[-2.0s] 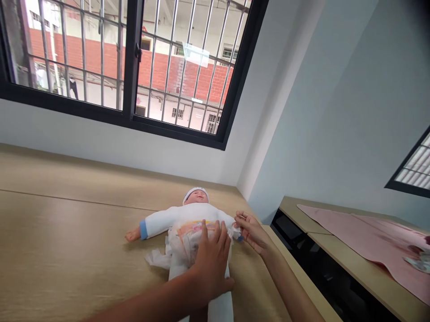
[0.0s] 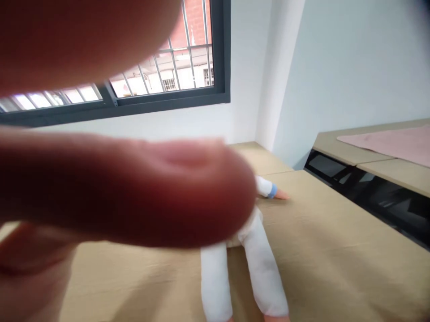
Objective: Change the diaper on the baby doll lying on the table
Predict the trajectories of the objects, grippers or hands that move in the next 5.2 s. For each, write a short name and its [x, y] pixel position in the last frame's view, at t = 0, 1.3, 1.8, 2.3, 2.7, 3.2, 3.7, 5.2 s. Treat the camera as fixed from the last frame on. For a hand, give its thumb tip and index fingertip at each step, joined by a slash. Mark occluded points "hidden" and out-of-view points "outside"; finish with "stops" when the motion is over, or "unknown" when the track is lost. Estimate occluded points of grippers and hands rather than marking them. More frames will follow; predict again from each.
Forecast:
white printed diaper: [243, 235] [234, 216] [233, 214] [233, 213] stops

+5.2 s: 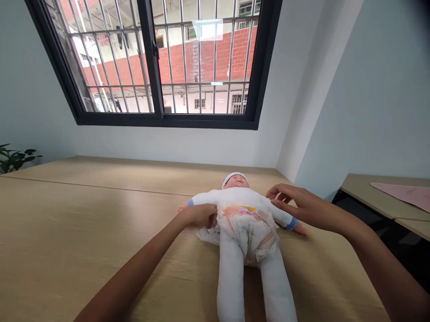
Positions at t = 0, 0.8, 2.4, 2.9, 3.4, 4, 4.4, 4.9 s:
left hand: [208, 229]/[213, 228] [195, 218]/[200, 221] [236, 205]/[233, 211] [239, 213]/[239, 215] [232, 216]/[242, 217] [230, 201]/[231, 204] [239, 212]/[239, 212] [237, 225]/[232, 215]
right hand: [271, 200]/[268, 202] [257, 214]/[255, 213] [244, 229]/[229, 230] [227, 278]/[225, 281] outside/[220, 305] [263, 212]/[258, 210] [258, 214]/[255, 210] [254, 219]/[258, 221]

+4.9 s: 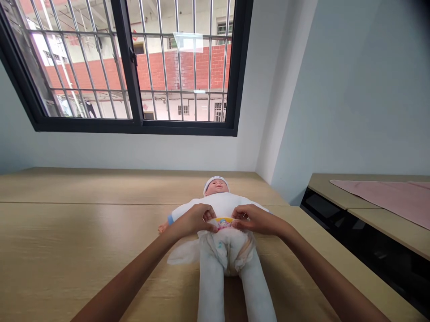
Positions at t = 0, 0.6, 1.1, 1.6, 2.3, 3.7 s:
left hand: [218, 232]/[214, 222] [219, 231]/[211, 223] [220, 221]/[216, 221] [219, 222]/[213, 224] [218, 214]/[209, 218] [225, 223]/[202, 215]
right hand: [234, 224]/[238, 226] [233, 219]/[245, 226] [236, 218]/[239, 224] [236, 219]/[239, 226] [239, 216]/[242, 220] [234, 220]/[246, 224]

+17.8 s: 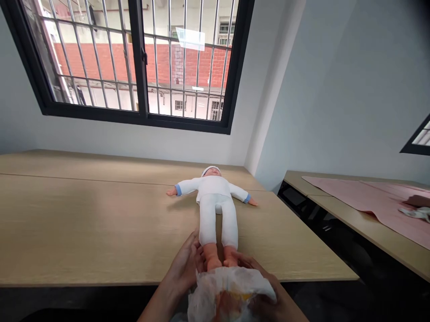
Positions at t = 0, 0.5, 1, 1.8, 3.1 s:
baby doll in white outfit: [215, 197] [214, 196] [212, 192] [214, 182] [216, 195]
white printed diaper: [228, 295] [265, 291] [326, 217] [218, 234] [219, 224]
left hand: [202, 228]/[212, 236] [196, 230]/[225, 231] [193, 210]/[223, 214] [213, 151]/[233, 153] [213, 234]/[234, 237]
right hand: [254, 305]/[235, 255] [286, 281]/[279, 270] [331, 246]/[346, 228] [235, 277]/[215, 266] unknown

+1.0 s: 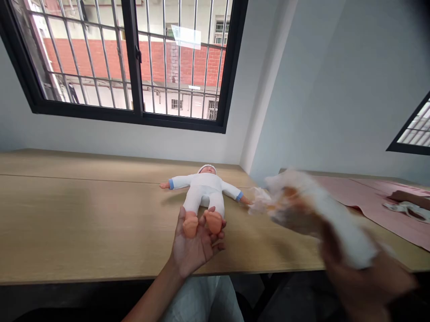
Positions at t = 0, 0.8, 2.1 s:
baby doll in white outfit: [206, 191] [208, 180] [210, 193]
white printed diaper: [309, 211] [210, 229] [211, 219]
left hand: [185, 207]/[214, 210] [204, 150]/[223, 152] [205, 229]/[225, 231]
right hand: [312, 237]/[326, 221] [227, 270]/[207, 260] unknown

